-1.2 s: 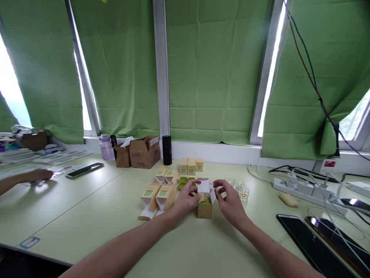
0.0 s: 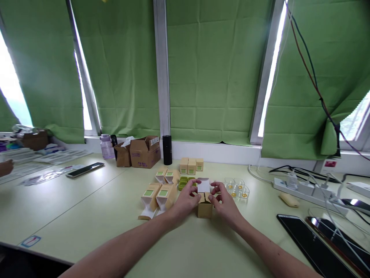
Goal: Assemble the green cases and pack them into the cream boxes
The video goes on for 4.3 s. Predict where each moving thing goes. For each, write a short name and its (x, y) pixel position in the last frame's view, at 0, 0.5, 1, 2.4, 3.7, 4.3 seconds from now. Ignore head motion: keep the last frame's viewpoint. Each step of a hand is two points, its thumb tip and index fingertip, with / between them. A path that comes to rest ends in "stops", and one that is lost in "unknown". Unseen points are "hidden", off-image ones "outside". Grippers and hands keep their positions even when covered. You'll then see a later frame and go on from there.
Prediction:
left hand: (204, 196)/(201, 184) (203, 196)/(201, 181) (203, 196)/(200, 184) (196, 192)/(200, 189) (198, 202)/(199, 203) (198, 205)/(198, 206)
right hand: (209, 195)/(211, 187) (209, 196)/(210, 186) (209, 196)/(209, 186) (213, 198)/(211, 199) (214, 203)/(212, 205) (214, 205)/(213, 208)

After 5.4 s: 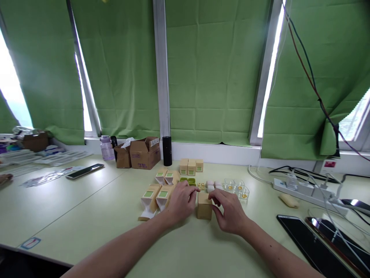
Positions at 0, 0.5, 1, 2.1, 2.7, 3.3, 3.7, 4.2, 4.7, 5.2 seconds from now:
cream cardboard box: (204, 206) (204, 205) (206, 204) (212, 203) (212, 175) (207, 173) (205, 170) (202, 166) stops
left hand: (195, 192)/(199, 193) (195, 189)/(198, 192) (196, 191)/(199, 193) (206, 202)/(209, 189) (206, 179)/(211, 168) (204, 174)/(208, 166) (203, 177)/(207, 170) (206, 183)/(208, 174) stops
right hand: (216, 207)/(210, 202) (214, 202)/(212, 196) (217, 203)/(212, 195) (219, 207)/(215, 204) (218, 205)/(217, 206) stops

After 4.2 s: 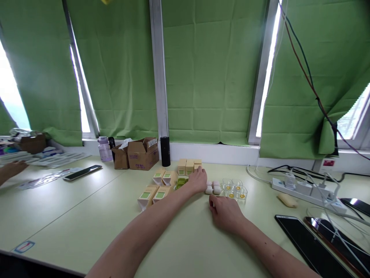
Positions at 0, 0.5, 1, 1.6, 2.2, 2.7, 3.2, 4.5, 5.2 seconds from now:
small green case: hidden hidden hidden hidden (188, 190) (188, 190) (189, 191) (204, 190) (203, 191)
left hand: (202, 184)/(205, 175) (203, 184)/(205, 173) (204, 183)/(205, 172) (194, 172)/(196, 171) (182, 190)/(181, 194) (180, 193)/(182, 197) (181, 196)/(184, 200) (196, 201)/(203, 185) (196, 196)/(200, 186)
right hand: (215, 207)/(213, 208) (215, 207)/(213, 208) (214, 207)/(214, 208) (214, 207)/(213, 208) (213, 208)/(212, 209) (213, 208)/(211, 209) (213, 208)/(212, 210) (208, 198)/(209, 184) (208, 196)/(206, 185)

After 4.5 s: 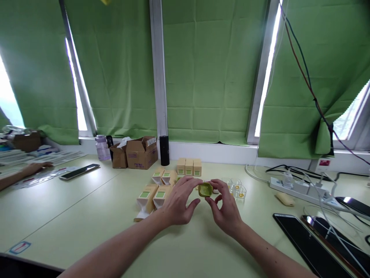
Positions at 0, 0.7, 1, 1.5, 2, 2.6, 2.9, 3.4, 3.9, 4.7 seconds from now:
small green case: (205, 189) (204, 190) (203, 190) (203, 191) (205, 191) (205, 193) (205, 195) (203, 196) (196, 183) (192, 179)
left hand: (197, 200)/(204, 184) (197, 195)/(201, 186) (197, 193)/(199, 188) (196, 190)/(199, 192) (195, 194)/(200, 193) (196, 195)/(199, 194) (197, 198)/(202, 187) (199, 199)/(206, 190) (196, 188)/(196, 175) (191, 184)/(191, 172)
right hand: (209, 197)/(210, 183) (209, 196)/(207, 184) (206, 201)/(206, 184) (205, 199)/(205, 186) (205, 198)/(207, 186) (205, 199)/(206, 188) (204, 200)/(204, 190) (202, 200)/(202, 190) (206, 198)/(203, 196) (200, 197)/(198, 196)

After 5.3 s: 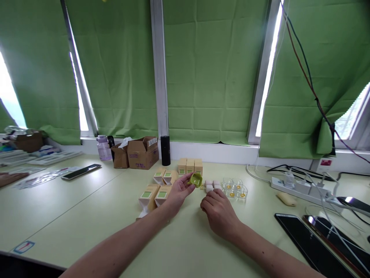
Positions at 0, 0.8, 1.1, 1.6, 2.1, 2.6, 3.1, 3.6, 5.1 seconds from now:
small green case: (196, 180) (201, 184) (201, 185) (201, 186) (201, 187) (204, 191) (206, 195) stops
left hand: (196, 185)/(195, 174) (202, 191)/(200, 177) (203, 193)/(201, 178) (204, 194)/(202, 180) (203, 195)/(202, 180) (205, 200)/(204, 184) (207, 205)/(207, 187) (207, 206)/(208, 189) (209, 208)/(208, 191)
right hand: (207, 206)/(203, 212) (213, 188)/(212, 196) (218, 184)/(217, 193) (218, 186)/(216, 187) (213, 192)/(215, 188) (213, 194)/(209, 192) (214, 195)/(209, 194) (214, 196)/(209, 196) (212, 197)/(208, 202)

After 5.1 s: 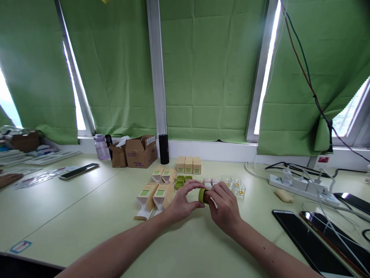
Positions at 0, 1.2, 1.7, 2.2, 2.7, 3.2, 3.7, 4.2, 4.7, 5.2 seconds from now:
left hand: (206, 206)/(205, 189) (203, 199)/(202, 183) (196, 190)/(197, 190) (197, 191)/(197, 195) (198, 192)/(197, 196) (198, 191)/(196, 196) (198, 191)/(196, 196) (197, 191)/(196, 196) stops
right hand: (209, 195)/(205, 200) (209, 198)/(202, 183) (210, 197)/(204, 183) stops

